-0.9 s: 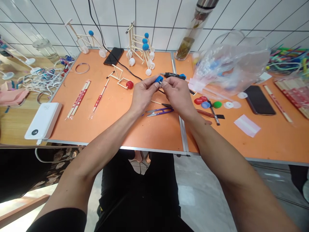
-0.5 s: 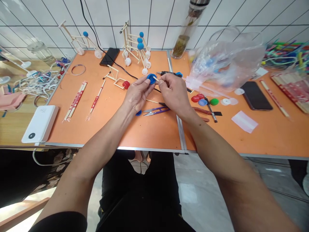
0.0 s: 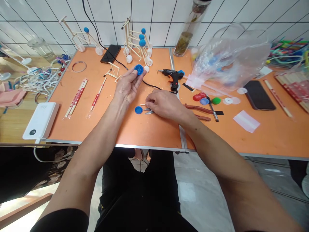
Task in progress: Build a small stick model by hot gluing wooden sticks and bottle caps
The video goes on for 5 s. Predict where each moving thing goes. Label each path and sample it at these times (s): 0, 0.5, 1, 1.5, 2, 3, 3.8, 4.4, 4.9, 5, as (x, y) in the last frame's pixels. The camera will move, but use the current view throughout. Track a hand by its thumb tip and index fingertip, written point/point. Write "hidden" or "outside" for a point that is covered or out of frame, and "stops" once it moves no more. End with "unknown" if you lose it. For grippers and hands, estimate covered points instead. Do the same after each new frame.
blue bottle cap: (139, 70) (139, 70) (140, 70) (147, 72) (151, 74) (154, 73) stops
purple thread snips: (149, 112) (154, 112) (155, 87) (156, 80) (158, 79) (161, 82) (161, 83) (163, 83) (162, 86) (161, 87)
left hand: (135, 71)/(137, 64) (135, 71)/(135, 61) (137, 70)/(136, 60) (145, 73)/(144, 60) (147, 76)/(147, 63) (157, 75)/(154, 69) (157, 78)/(156, 71) (158, 78)/(158, 71) (154, 76)/(154, 76) (153, 77)/(154, 77)
right hand: (150, 101)/(150, 105) (157, 112)/(160, 111) (156, 91)/(155, 93) (154, 81)/(154, 80) (159, 82)/(158, 80) (157, 76)/(156, 86) (156, 80)/(156, 84) (156, 81)/(157, 85) (153, 81)/(154, 86) (153, 82)/(153, 86)

